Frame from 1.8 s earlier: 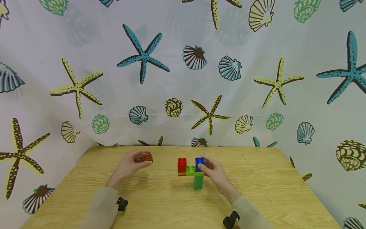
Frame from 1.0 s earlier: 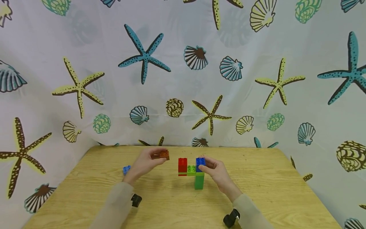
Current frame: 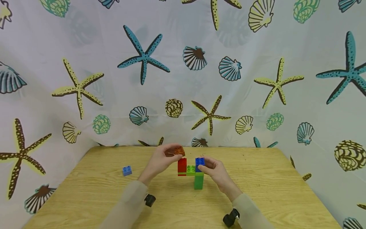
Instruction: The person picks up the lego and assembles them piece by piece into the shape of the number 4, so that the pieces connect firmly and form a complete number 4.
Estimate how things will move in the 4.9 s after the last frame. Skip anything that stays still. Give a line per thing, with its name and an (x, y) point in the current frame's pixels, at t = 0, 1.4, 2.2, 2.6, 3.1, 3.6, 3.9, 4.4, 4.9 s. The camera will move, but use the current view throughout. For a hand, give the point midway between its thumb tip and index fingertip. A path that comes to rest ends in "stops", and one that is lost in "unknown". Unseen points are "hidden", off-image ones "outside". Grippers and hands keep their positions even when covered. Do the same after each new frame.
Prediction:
orange-brown lego brick: (180, 152) (198, 156) (200, 158) stops
left hand: (173, 147) (190, 152) (191, 154) (191, 154) (191, 154) (190, 154) (190, 152) (177, 146) (165, 149)

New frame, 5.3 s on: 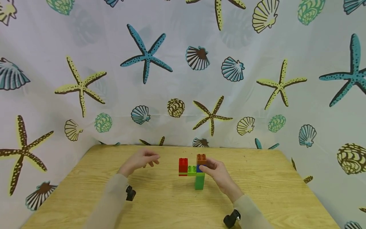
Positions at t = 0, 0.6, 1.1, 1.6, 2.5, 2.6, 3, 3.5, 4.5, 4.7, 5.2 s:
light blue lego brick: (128, 170) (128, 170) (129, 168) (129, 169) (138, 164) (140, 164) (149, 160) (158, 157) (171, 155) (173, 155) (178, 154)
left hand: (153, 152) (135, 155) (129, 163) (128, 163) (137, 158) (139, 158) (148, 154) (155, 152) (165, 151) (167, 151) (170, 149)

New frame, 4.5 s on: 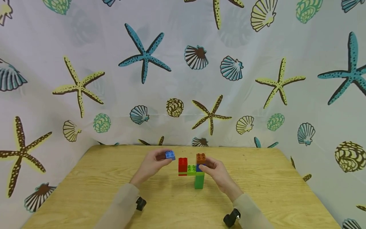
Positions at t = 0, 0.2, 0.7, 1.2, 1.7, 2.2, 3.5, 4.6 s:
light blue lego brick: (170, 155) (172, 154) (177, 154) (182, 156) stops
left hand: (164, 151) (166, 151) (170, 149) (175, 150) (176, 152) (176, 153) (177, 159) (174, 156)

